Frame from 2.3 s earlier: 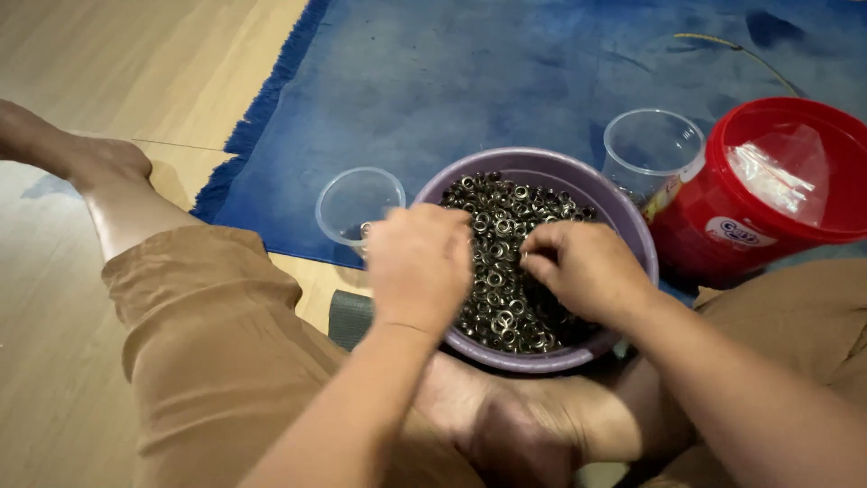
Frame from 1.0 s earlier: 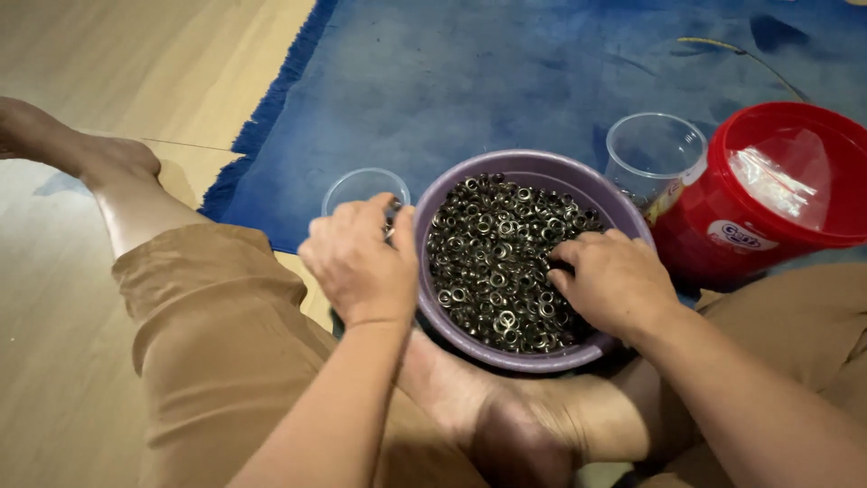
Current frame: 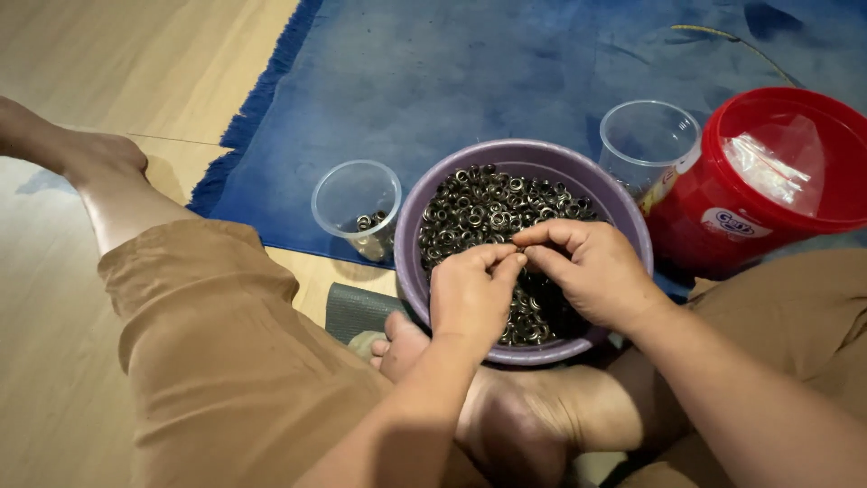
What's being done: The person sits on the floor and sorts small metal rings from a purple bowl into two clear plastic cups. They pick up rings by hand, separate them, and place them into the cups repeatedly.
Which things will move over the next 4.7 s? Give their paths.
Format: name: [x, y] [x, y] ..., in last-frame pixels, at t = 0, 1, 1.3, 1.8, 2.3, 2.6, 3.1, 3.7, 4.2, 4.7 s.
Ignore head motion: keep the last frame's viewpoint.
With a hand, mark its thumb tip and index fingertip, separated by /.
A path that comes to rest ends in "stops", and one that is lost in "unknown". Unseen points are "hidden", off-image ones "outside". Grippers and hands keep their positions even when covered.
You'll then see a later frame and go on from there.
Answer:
small metal ring: hidden hidden hidden hidden hidden hidden [524, 249] [511, 255] [359, 185] hidden
left hand: [520, 259]/[518, 252] [512, 257]/[510, 249] [507, 258]/[513, 249] [506, 245]/[516, 243] [514, 253]/[511, 242] [512, 260]/[515, 250] [438, 213]/[441, 204] [522, 262]/[516, 238] [361, 192]/[353, 184] [536, 272]/[531, 240]
right hand: [531, 247]/[510, 237] [519, 266]/[511, 252] [522, 263]/[518, 249] [520, 259]/[513, 243] [527, 253]/[518, 243] [527, 253]/[519, 240] [529, 253]/[522, 237] [523, 252]/[519, 244] [537, 275]/[534, 254] [541, 247]/[532, 237]

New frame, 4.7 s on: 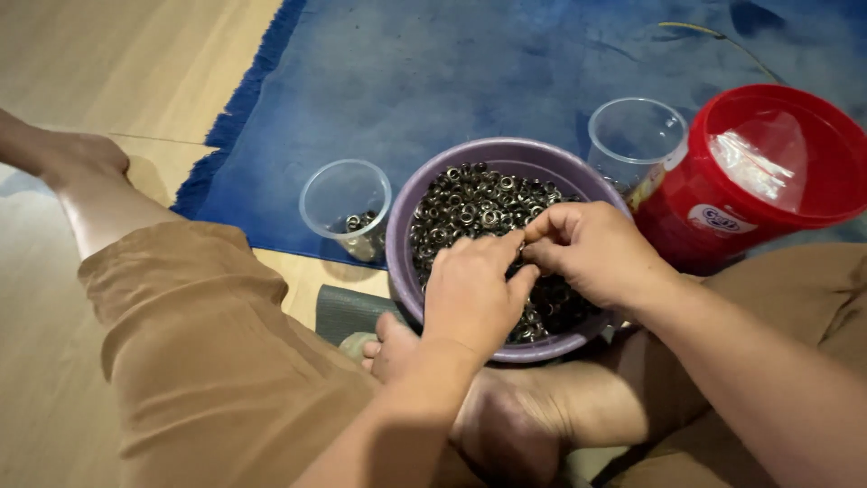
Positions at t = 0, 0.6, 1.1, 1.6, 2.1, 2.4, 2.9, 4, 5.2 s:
small metal ring: [523, 249] [386, 181] hidden hidden hidden hidden hidden hidden hidden
small metal ring: hidden hidden hidden [504, 226] [539, 204] [561, 189] [637, 124] hidden hidden
left hand: [527, 270]/[522, 239] [391, 188]/[376, 180] [471, 207]/[471, 210] [520, 252]/[504, 246] [502, 246]/[494, 242] [501, 250]/[496, 241] [505, 256]/[497, 248] [497, 260]/[498, 253] [418, 192]/[394, 196]
right hand: [532, 246]/[522, 236] [536, 244]/[531, 223] [531, 247]/[527, 236] [512, 230]/[500, 223] [545, 192]/[541, 185] [567, 169]/[570, 169] [640, 112]/[645, 116] [512, 267]/[510, 256] [511, 241]/[507, 234]

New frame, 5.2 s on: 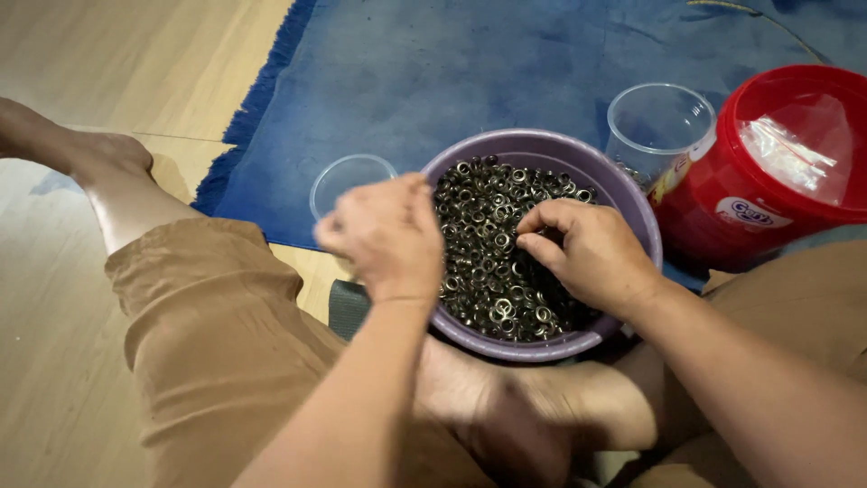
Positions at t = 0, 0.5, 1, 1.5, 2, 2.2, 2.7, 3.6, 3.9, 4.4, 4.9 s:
small metal ring: hidden hidden hidden hidden hidden hidden hidden [510, 249] [522, 231] [392, 175] hidden
left hand: [428, 188]/[403, 192] [503, 223]/[494, 211] [442, 194]/[446, 197] [454, 199]/[453, 198] [482, 211]/[481, 207] [394, 184]/[390, 181] [523, 228]/[518, 218] [410, 203]/[402, 189] [522, 247]/[521, 226] [393, 183]/[390, 174] [464, 209]/[468, 195]
right hand: [523, 237]/[519, 230] [524, 226]/[518, 207] [512, 230]/[503, 193] [519, 253]/[527, 252] [528, 226]/[519, 217] [528, 253]/[522, 243] [525, 218]/[524, 212] [515, 253]/[517, 248] [526, 233]/[525, 220] [509, 275]/[505, 250] [535, 234]/[533, 221]

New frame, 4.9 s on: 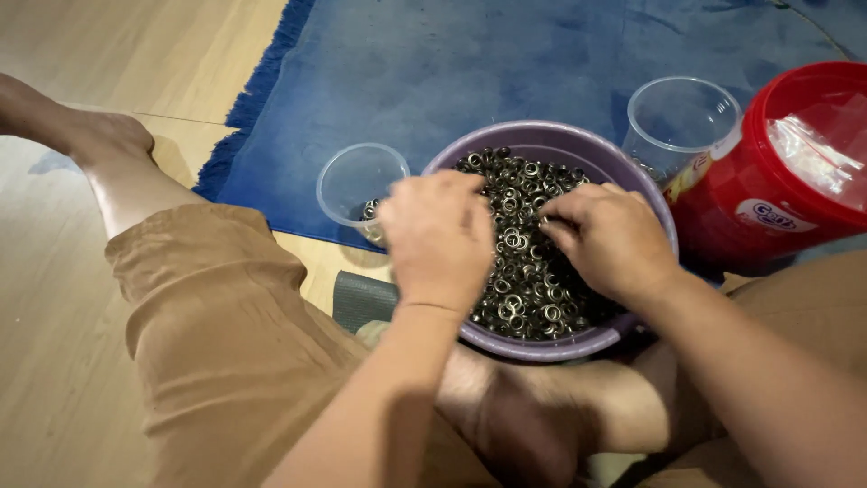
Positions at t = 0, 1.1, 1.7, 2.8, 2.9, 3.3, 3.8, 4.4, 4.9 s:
small metal ring: hidden hidden hidden [533, 218] [533, 221] [526, 223] [409, 170] hidden hidden
small metal ring: hidden hidden hidden hidden hidden hidden hidden [525, 222] [398, 176]
left hand: [475, 201]/[480, 186] [382, 175]/[375, 166] [541, 237]/[530, 213] [542, 244]/[536, 226] [538, 237]/[534, 224] [529, 247]/[518, 240] [414, 179]/[405, 171] [504, 227]/[490, 202] [407, 191]/[394, 172]
right hand: [546, 228]/[545, 214] [543, 219]/[531, 205] [545, 217]/[539, 205] [538, 224]/[531, 212] [543, 220]/[534, 210] [536, 225]/[528, 213] [543, 234]/[537, 222] [532, 226]/[525, 217] [511, 283]/[504, 254]

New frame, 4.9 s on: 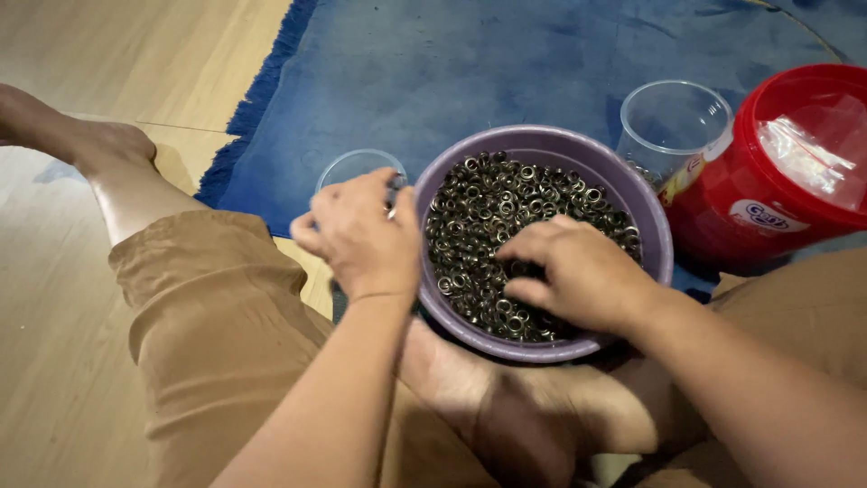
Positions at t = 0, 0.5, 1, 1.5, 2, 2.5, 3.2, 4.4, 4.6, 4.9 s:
small metal ring: hidden hidden [519, 236] [525, 236] [530, 232] [544, 218] hidden hidden hidden hidden
small metal ring: hidden hidden hidden hidden hidden hidden hidden [420, 176] [377, 186] hidden
left hand: [405, 196]/[391, 178] [474, 224]/[468, 206] [517, 243]/[516, 234] [521, 249]/[520, 247] [526, 256]/[528, 256] [528, 255]/[521, 252] [530, 264]/[519, 248] [421, 185]/[411, 177] [376, 193]/[363, 189] [367, 184]/[361, 181]
right hand: [507, 286]/[500, 258] [533, 242]/[535, 237] [524, 236]/[512, 235] [532, 237]/[517, 231] [535, 233]/[527, 226] [552, 222]/[540, 212] [666, 138]/[662, 109] [540, 245]/[534, 237] [538, 244]/[534, 235] [543, 232]/[535, 220]

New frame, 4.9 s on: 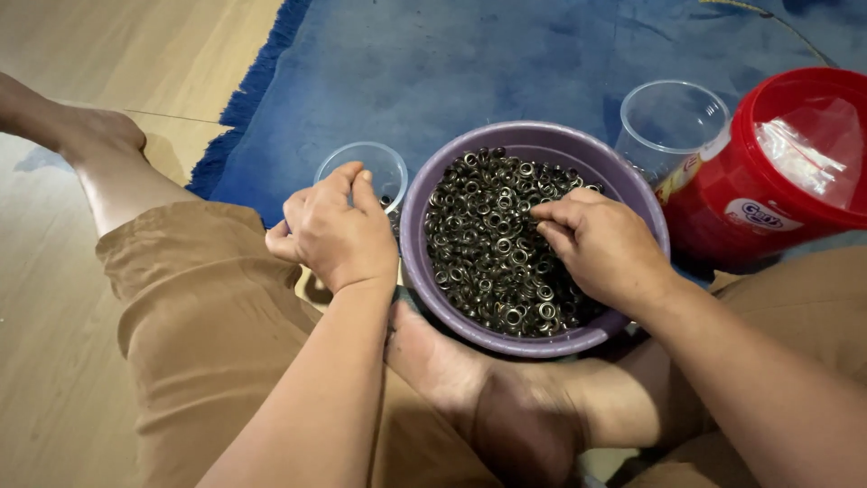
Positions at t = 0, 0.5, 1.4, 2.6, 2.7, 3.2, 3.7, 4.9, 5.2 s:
small metal ring: hidden hidden hidden hidden [521, 214] [372, 200] hidden hidden hidden
small metal ring: hidden hidden hidden hidden [528, 221] [577, 183] hidden hidden hidden
left hand: [366, 177]/[360, 174] [537, 256]/[530, 230] [374, 176]/[369, 169] [518, 232]/[526, 219] [507, 221]/[517, 210] [378, 191]/[380, 178] [517, 252]/[500, 229] [525, 239]/[522, 240] [522, 228]/[524, 233]
right hand: [541, 228]/[533, 216] [548, 226]/[539, 198] [520, 271]/[514, 257] [527, 226]/[527, 211] [529, 231]/[531, 216] [591, 181]/[574, 172] [656, 144]/[635, 132] [541, 233]/[528, 217] [543, 223]/[529, 209]

